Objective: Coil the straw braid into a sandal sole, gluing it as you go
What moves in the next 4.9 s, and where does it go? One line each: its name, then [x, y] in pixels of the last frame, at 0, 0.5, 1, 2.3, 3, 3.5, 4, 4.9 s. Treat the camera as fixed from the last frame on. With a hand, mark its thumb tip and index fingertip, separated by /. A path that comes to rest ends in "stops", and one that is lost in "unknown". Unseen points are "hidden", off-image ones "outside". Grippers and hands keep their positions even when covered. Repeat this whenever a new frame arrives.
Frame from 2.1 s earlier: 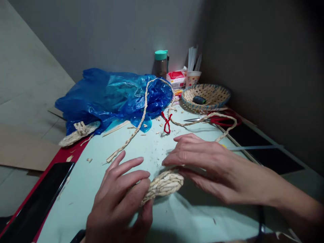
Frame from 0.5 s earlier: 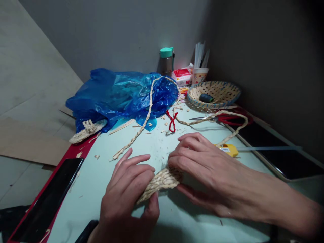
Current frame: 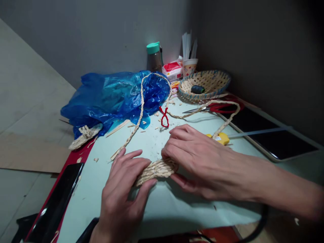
coiled straw braid sandal sole: [154, 171] [158, 173] [160, 183] [149, 166] [150, 163] [152, 163] [152, 166] [151, 163]
left hand: [150, 176]/[151, 165] [149, 177]/[156, 169] [149, 183]/[157, 176] [135, 171]/[133, 143] [148, 158]/[136, 144] [150, 160]/[138, 146] [154, 160]/[141, 149] [150, 159]/[139, 146]
right hand: [172, 171]/[173, 165] [174, 174]/[170, 170] [188, 170]/[171, 180] [163, 163]/[155, 162] [159, 166]/[156, 159] [167, 163]/[157, 161] [168, 164]/[157, 167] [162, 163]/[156, 158]

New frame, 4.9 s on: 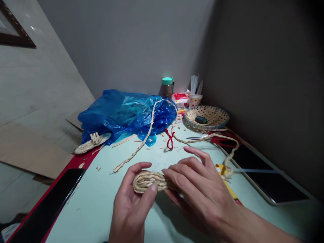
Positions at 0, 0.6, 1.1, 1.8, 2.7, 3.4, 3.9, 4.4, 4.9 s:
coiled straw braid sandal sole: [158, 182] [150, 173] [143, 183] [155, 180] [164, 185] [161, 163] [155, 143] [147, 153] [145, 160]
left hand: [159, 177]/[147, 163] [146, 168]/[134, 158] [135, 177]/[126, 166] [147, 175]/[138, 160] [158, 183]/[160, 165] [136, 178]/[125, 152] [145, 159]/[144, 169] [155, 157]/[153, 159] [150, 160]/[152, 158]

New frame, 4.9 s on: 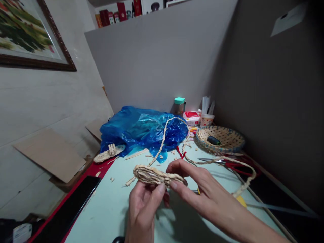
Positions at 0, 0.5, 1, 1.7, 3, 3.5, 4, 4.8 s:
coiled straw braid sandal sole: [159, 178] [161, 178] [159, 181] [167, 166] [155, 208] [160, 193] [163, 199] hidden
left hand: [165, 179]/[166, 177] [160, 181]/[161, 175] [162, 182]/[163, 176] [169, 180]/[171, 170] [171, 209]/[177, 196] [164, 193]/[164, 191] [168, 199]/[168, 193] unknown
right hand: [170, 180]/[169, 183] [166, 183]/[165, 188] [169, 189]/[169, 197] [181, 174]/[170, 168] [173, 224]/[160, 213] [186, 185]/[173, 184] [189, 188]/[175, 191] [185, 190]/[176, 176]

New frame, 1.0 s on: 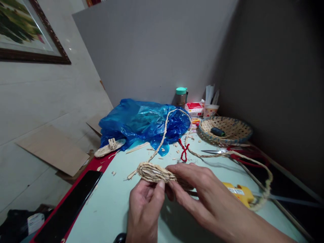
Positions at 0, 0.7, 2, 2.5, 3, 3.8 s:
coiled straw braid sandal sole: [161, 175] [170, 159] [157, 203] [163, 186] [166, 193] hidden
left hand: [165, 176]/[165, 169] [172, 174]/[173, 163] [175, 204]/[181, 190] [166, 186]/[166, 184] [171, 193]/[170, 187] unknown
right hand: [172, 183]/[173, 191] [184, 167]/[173, 161] [178, 220]/[163, 209] [190, 178]/[176, 177] [194, 182]/[179, 185] [190, 184]/[180, 170]

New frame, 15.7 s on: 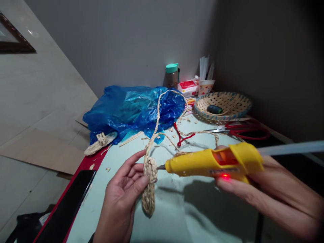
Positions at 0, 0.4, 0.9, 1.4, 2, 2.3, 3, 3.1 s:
coiled straw braid sandal sole: [149, 185] [142, 181] [148, 176] [165, 192] [167, 179] [168, 179] [167, 175] [167, 174]
yellow hot glue gun: [220, 163] [209, 163] [245, 204] [242, 211] stops
left hand: [151, 168]/[144, 151] [145, 167]/[138, 152] [150, 173]/[146, 155] [166, 188]/[171, 171] [169, 177]/[173, 163] [168, 176]/[173, 162] [167, 173]/[168, 164] [166, 172]/[167, 162]
right hand: [223, 180]/[212, 177] [207, 155]/[204, 194] [230, 186]/outside [237, 167]/[223, 144] [201, 164]/[193, 172] [203, 165]/[197, 176] [196, 167]/[186, 171] [193, 168]/[183, 167]

